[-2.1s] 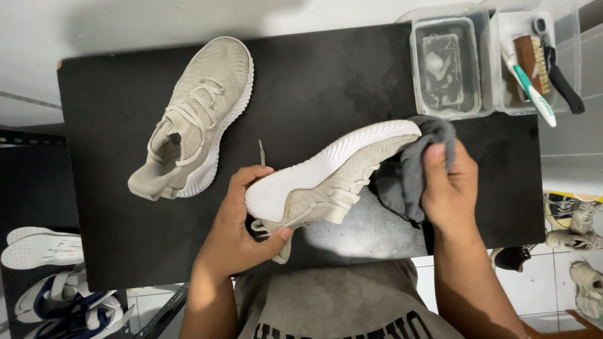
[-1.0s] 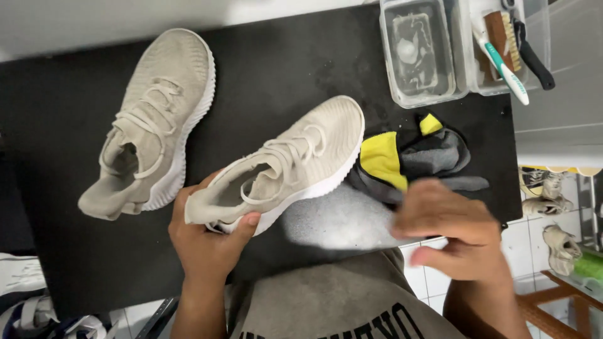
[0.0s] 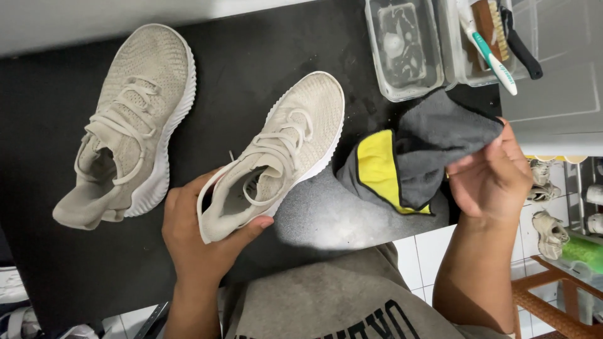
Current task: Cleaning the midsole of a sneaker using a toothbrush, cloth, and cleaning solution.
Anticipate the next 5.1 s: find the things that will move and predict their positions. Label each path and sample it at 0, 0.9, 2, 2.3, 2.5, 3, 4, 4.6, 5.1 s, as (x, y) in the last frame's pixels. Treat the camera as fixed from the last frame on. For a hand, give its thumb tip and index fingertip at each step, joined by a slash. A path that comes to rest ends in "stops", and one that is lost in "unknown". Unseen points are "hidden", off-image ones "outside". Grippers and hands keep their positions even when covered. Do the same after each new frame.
gray and yellow microfiber cloth: (419, 155) (425, 162) (407, 158) (416, 151) (408, 145) (439, 143) (440, 120) stops
white and teal toothbrush: (486, 52) (486, 52) (486, 52) (486, 52) (486, 52) (486, 52) (490, 52) (508, 60) (495, 72)
right hand: (489, 141)/(486, 125) (497, 131)/(493, 130) (394, 201)/(395, 190) (435, 144)/(477, 109) (404, 177)/(420, 132) (435, 175)/(463, 124) (491, 85)/(512, 52) (524, 94)/(513, 70) (512, 100)/(519, 65)

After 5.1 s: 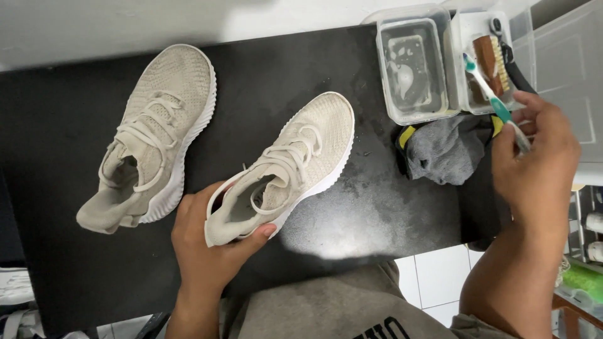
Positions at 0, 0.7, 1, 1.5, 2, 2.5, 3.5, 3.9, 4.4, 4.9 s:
beige knit sneaker with white sole: (286, 168) (289, 173) (289, 171) (288, 172) (286, 181) (285, 181) (267, 191) stops
white and teal toothbrush: (496, 102) (474, 121) (417, 133) (426, 114) (429, 119) (435, 113) (343, 156) (339, 149) (370, 156) (358, 152)
left hand: (274, 223)/(233, 187) (274, 222)/(230, 183) (272, 221)/(230, 181) (273, 222)/(229, 180) (257, 227)/(228, 182) (301, 250)/(255, 182) (307, 216)/(278, 161) (305, 214)/(277, 159) (301, 222)/(282, 164) (301, 222)/(284, 165)
right hand: (512, 128)/(518, 97) (481, 143)/(476, 132) (424, 156)/(427, 140) (434, 132)/(436, 116) (443, 139)/(444, 126) (444, 129)/(446, 116) (358, 169)/(343, 154) (351, 164)/(344, 163) (391, 172)/(382, 166) (375, 163)/(370, 163)

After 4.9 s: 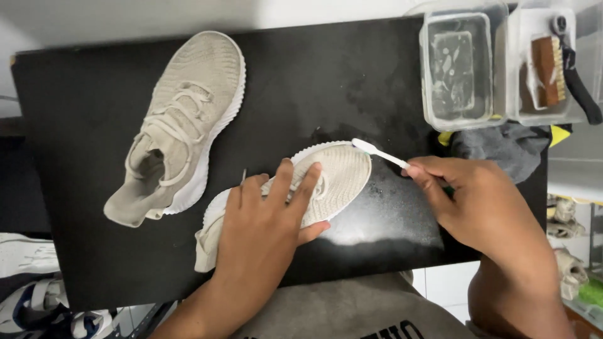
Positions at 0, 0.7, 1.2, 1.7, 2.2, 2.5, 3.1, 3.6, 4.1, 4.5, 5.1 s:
white and teal toothbrush: (394, 160) (380, 148) (384, 182) (383, 183) (392, 161) (380, 146) (372, 152) (392, 195) (398, 176) (378, 157) (387, 172)
right hand: (412, 174)/(405, 172) (397, 158)/(387, 154) (396, 201)/(381, 199) (393, 204)/(387, 210) (404, 175)/(406, 191) (394, 148)/(402, 168) (388, 157)/(398, 181) (402, 213)/(405, 228) (406, 193)/(405, 206) (388, 171)/(398, 189) (395, 186)/(413, 208)

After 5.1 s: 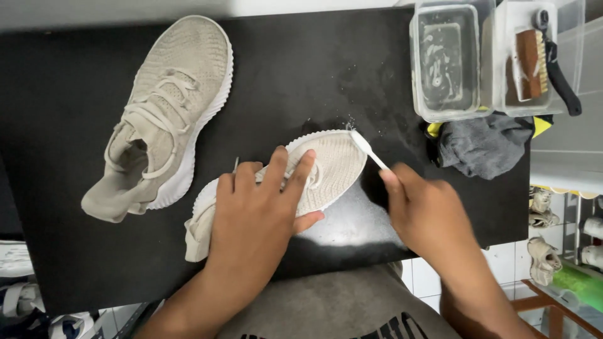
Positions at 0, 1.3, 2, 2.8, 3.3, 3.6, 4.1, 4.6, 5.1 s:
white and teal toothbrush: (379, 162) (378, 171) (368, 140) (349, 133) (391, 158) (389, 177) (391, 168) (376, 156) (381, 143)
right hand: (387, 176)/(404, 197) (386, 187)/(398, 210) (379, 153)/(400, 179) (356, 133)/(398, 155) (396, 172)/(422, 201) (396, 193)/(416, 218) (401, 184)/(418, 212) (381, 171)/(401, 197) (387, 150)/(416, 181)

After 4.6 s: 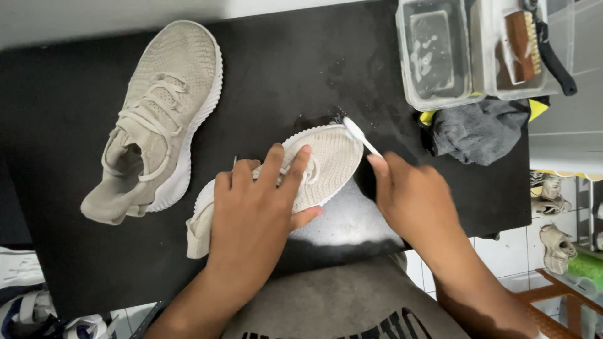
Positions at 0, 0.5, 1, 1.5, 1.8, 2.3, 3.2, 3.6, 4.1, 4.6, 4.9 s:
white and teal toothbrush: (370, 148) (374, 134) (371, 133) (388, 168) (376, 156) (387, 157) (378, 145) (419, 175) (528, 69) (514, 76) (514, 76)
right hand: (376, 163)/(398, 187) (379, 141)/(411, 170) (379, 139)/(414, 169) (393, 183)/(413, 205) (380, 166)/(401, 190) (396, 171)/(417, 198) (386, 156)/(421, 176) (431, 196)/(426, 201) (531, 73)/(537, 63) (591, 85)/(584, 79) (552, 78)/(563, 59)

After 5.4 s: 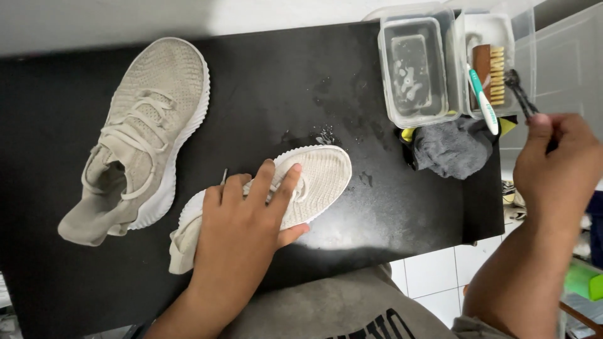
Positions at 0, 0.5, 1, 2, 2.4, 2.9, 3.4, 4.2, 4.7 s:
beige knit sneaker with white sole: (269, 199) (269, 199) (271, 198) (287, 228) (281, 221) (281, 217) (283, 213) (287, 206) (290, 215)
black-handled small brush: (529, 108) (531, 117) (521, 117) (399, 196) (401, 190) (403, 185) (389, 183) (390, 196) (413, 193)
left hand: (304, 231)/(294, 171) (303, 232)/(294, 171) (308, 229)/(298, 158) (356, 225)/(327, 189) (354, 210)/(323, 181) (352, 210)/(322, 175) (350, 205)/(318, 171) (353, 205)/(310, 161) (353, 223)/(315, 170)
right hand: (542, 116)/(536, 123) (529, 129)/(535, 130) (524, 134)/(526, 132) (408, 205)/(394, 185) (413, 202)/(406, 178) (412, 195)/(404, 174) (393, 192)/(388, 172) (395, 205)/(391, 185) (416, 201)/(409, 186)

